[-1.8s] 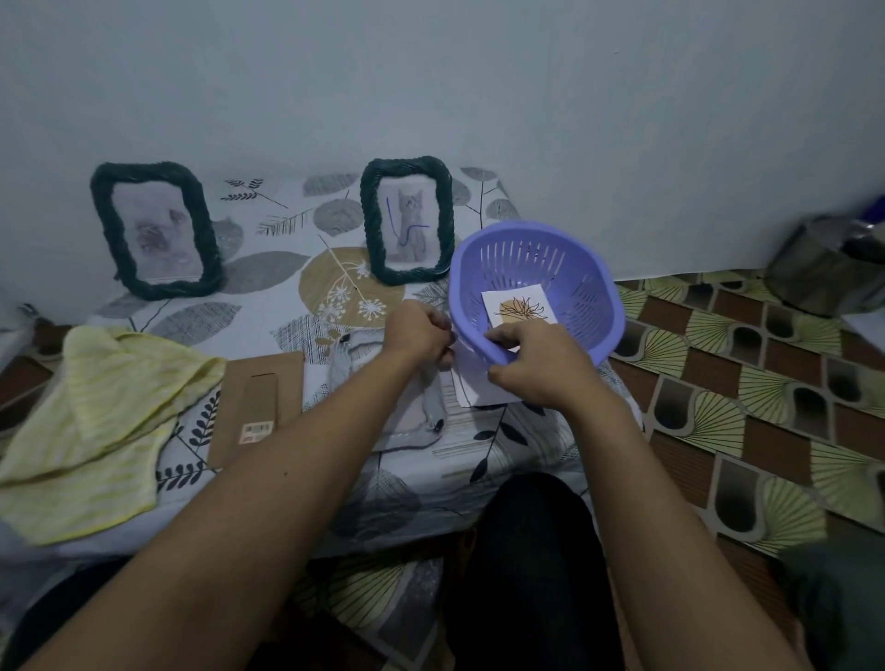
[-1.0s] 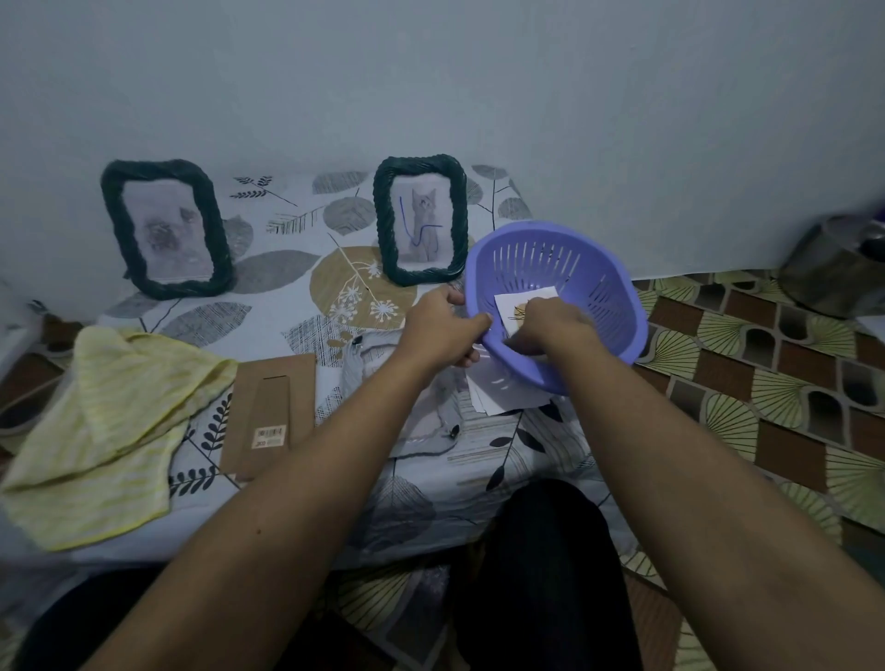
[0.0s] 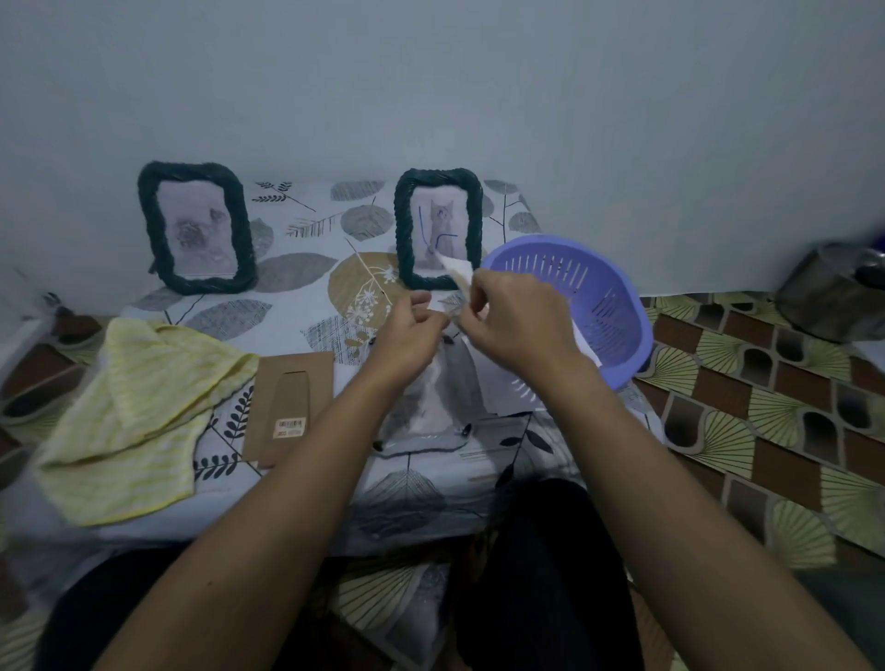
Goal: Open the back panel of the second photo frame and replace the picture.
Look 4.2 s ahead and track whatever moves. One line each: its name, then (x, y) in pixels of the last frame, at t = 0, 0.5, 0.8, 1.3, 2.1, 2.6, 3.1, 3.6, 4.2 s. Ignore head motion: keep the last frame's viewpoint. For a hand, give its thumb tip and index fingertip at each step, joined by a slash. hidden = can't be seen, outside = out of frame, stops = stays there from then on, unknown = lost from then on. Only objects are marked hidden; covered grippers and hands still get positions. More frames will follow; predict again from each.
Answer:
orange flower picture print: (463, 279) (348, 361) (380, 388) (407, 391) (398, 391) (389, 396) (346, 423) stops
brown cardboard back panel: (290, 404) (290, 404) (290, 404) (290, 404) (290, 404) (290, 404) (297, 405) (292, 404) (374, 350)
left hand: (442, 309)/(431, 293) (348, 375)/(340, 355) (368, 374)/(347, 350) (395, 385)/(378, 369) (384, 379)/(372, 366) (380, 382)/(370, 371) (291, 386)/(278, 380) (265, 406)/(263, 418) (342, 359)/(323, 348)
right hand: (470, 300)/(483, 305) (380, 352)/(390, 364) (423, 384)/(436, 394) (446, 391)/(460, 374) (440, 384)/(453, 370) (436, 386)/(449, 371) (354, 396)/(342, 375) (300, 428)/(296, 396) (415, 366)/(415, 349)

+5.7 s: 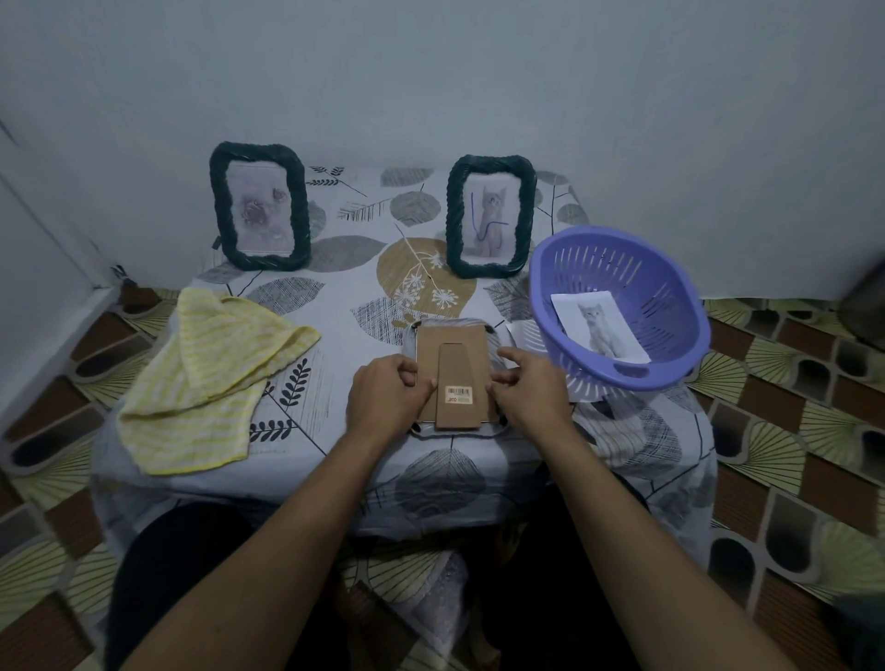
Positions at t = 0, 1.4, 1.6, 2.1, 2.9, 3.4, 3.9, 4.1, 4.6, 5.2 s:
brown cardboard back panel: (454, 375) (445, 379) (438, 379) (432, 380) (435, 384) stops
gray photo frame: (455, 378) (446, 379) (438, 379) (433, 376) (436, 369) (436, 369) (434, 370) (434, 372) (428, 376) (429, 377)
left hand: (435, 376)/(414, 364) (430, 373)/(406, 384) (422, 376)/(400, 382) (422, 381)/(401, 385) (411, 325)/(411, 320) (409, 325)/(411, 324) (394, 335)/(401, 320) (411, 372)/(392, 339) (421, 381)/(394, 338) (420, 381)/(394, 337)
right hand: (493, 385)/(502, 346) (477, 389)/(488, 346) (470, 394)/(476, 355) (431, 363)/(432, 334) (429, 370)/(432, 343) (429, 371)/(432, 342) (444, 362)/(433, 337) (445, 361)/(433, 337) (474, 346)/(470, 328) (480, 345)/(487, 332)

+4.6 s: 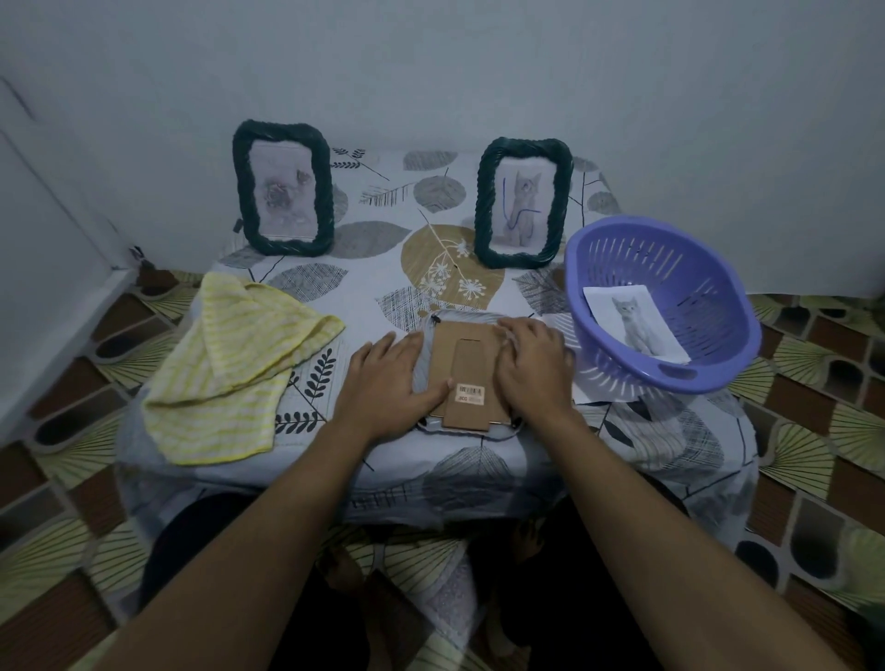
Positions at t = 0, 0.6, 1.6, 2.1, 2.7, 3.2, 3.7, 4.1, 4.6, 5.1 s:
left hand: (451, 376)/(421, 330) (450, 375)/(421, 328) (451, 375)/(418, 327) (430, 409)/(430, 399) (429, 421)/(431, 420) (437, 420)/(432, 413) (435, 408)/(429, 405) (437, 368)/(424, 355) (455, 381)/(417, 342) (455, 380)/(416, 341)
right hand: (506, 340)/(500, 321) (511, 339)/(518, 325) (484, 356)/(485, 328) (484, 357)/(483, 332) (483, 357)/(484, 331) (483, 358)/(482, 332) (483, 357)/(482, 333) (482, 357)/(481, 333) (483, 359)/(481, 333) (512, 406)/(510, 385)

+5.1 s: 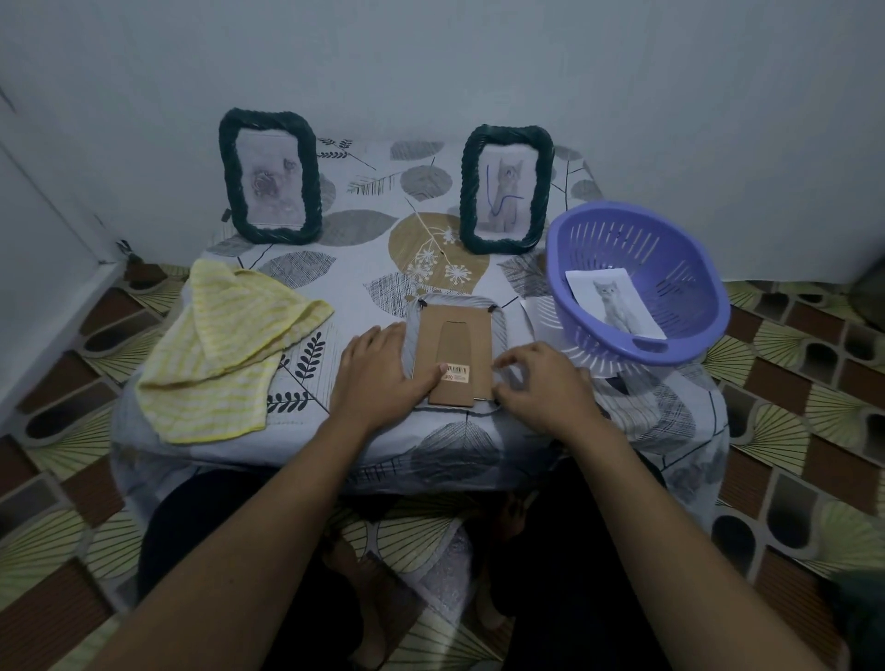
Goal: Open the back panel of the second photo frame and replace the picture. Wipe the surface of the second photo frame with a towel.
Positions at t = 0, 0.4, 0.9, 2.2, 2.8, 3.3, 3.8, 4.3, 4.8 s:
orange flower picture print: hidden hidden hidden hidden hidden hidden (459, 343) (409, 343) (380, 335)
brown cardboard back panel: (454, 354) (453, 356) (453, 355) (453, 355) (448, 353) (381, 325) hidden hidden hidden
gray photo frame: (454, 354) (454, 354) (454, 353) (454, 354) (448, 353) (380, 323) (460, 343) (410, 346) (379, 340)
yellow striped towel: (225, 347) (225, 347) (225, 347) (225, 347) (225, 347) (225, 347) (225, 347) (219, 347) (272, 325)
left hand: (441, 359)/(403, 324) (440, 360)/(403, 323) (440, 360)/(405, 324) (440, 359)/(403, 331) (438, 354)/(406, 342) (359, 291)/(354, 267) (423, 308)/(434, 304) (311, 332)/(279, 293) (290, 272)/(295, 264)
right hand: (495, 383)/(494, 363) (492, 390)/(500, 389) (491, 392)/(494, 395) (491, 390)/(491, 396) (479, 354)/(466, 343) (404, 327)/(389, 329) (499, 304)/(456, 309) (449, 312)/(411, 321) (407, 303)/(389, 306)

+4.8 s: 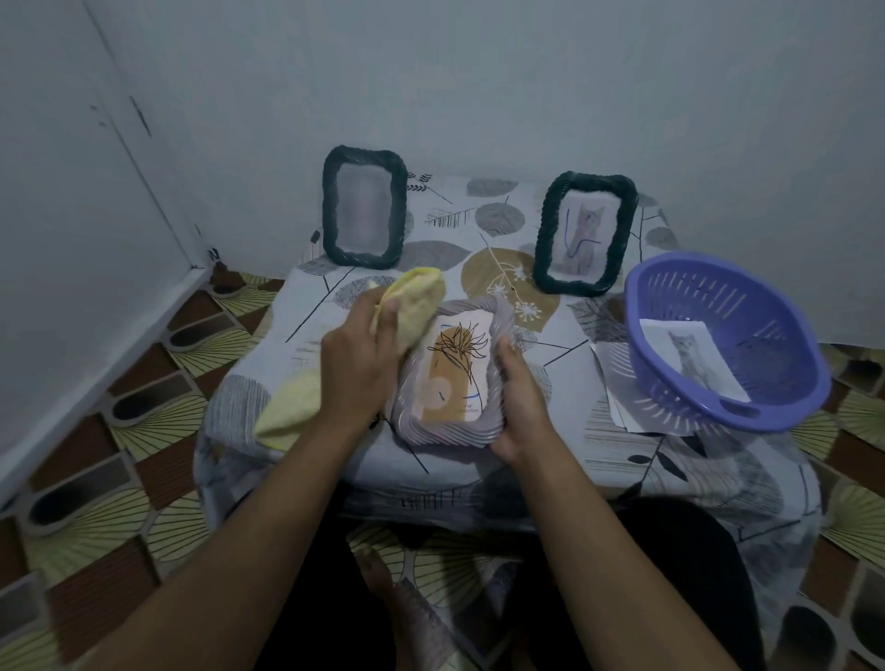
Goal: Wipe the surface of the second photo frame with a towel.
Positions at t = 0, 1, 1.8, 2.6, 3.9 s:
orange flower picture print: (455, 365) (514, 297) (492, 339) (457, 362) (482, 351)
gray photo frame: (454, 369) (519, 318) (492, 343) (457, 363) (482, 354)
yellow striped towel: (362, 346) (461, 373) (435, 388) (398, 396) (426, 404)
left hand: (388, 300)/(389, 292) (511, 390)/(537, 347) (467, 327)/(459, 279) (426, 291)/(395, 251) (456, 301)/(432, 250)
right hand: (488, 337)/(464, 337) (563, 312)/(512, 313) (534, 310)/(498, 309) (502, 327)/(476, 325) (514, 312)/(482, 316)

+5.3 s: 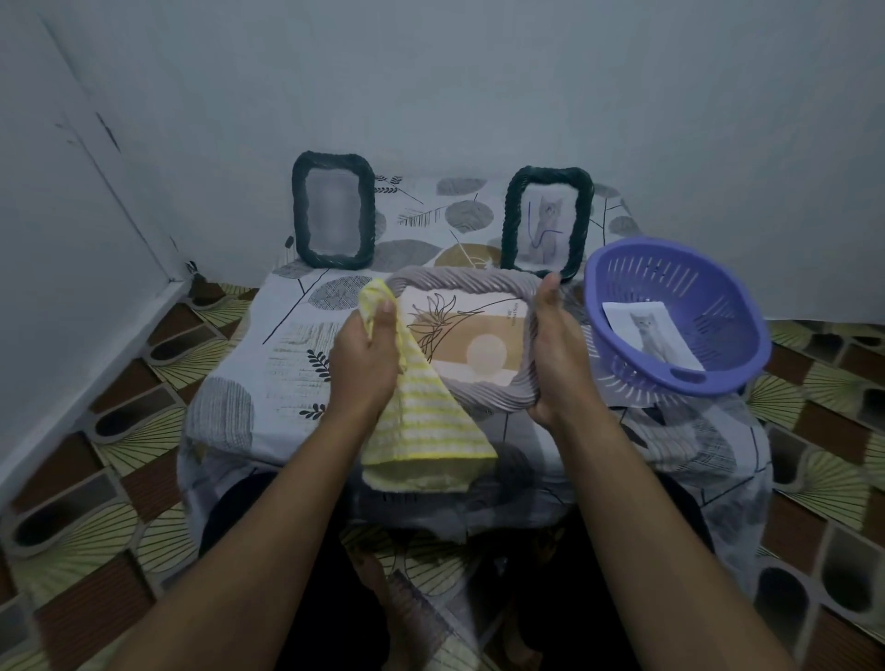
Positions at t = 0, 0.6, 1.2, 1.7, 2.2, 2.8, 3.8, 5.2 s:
orange flower picture print: (463, 335) (422, 302) hidden hidden (486, 359) (479, 319) (474, 334) (480, 357)
gray photo frame: (463, 338) (426, 308) (409, 299) (495, 345) (485, 362) (479, 320) (474, 338) (480, 361)
yellow striped towel: (415, 404) (433, 389) (444, 391) (433, 393) (420, 397) (432, 394) (433, 413) (437, 388)
left hand: (385, 299)/(393, 332) (497, 363)/(473, 296) (504, 347)/(484, 285) (446, 300)/(399, 272) (423, 307)/(393, 267) (373, 313)/(386, 331) (396, 301)/(399, 355) (458, 322)/(426, 280)
right hand: (544, 262)/(498, 309) (519, 293)/(476, 315) (523, 312)/(487, 321) (535, 301)/(511, 337) (557, 301)/(516, 313) (556, 300)/(505, 299) (527, 293)/(503, 295) (516, 304)/(489, 310)

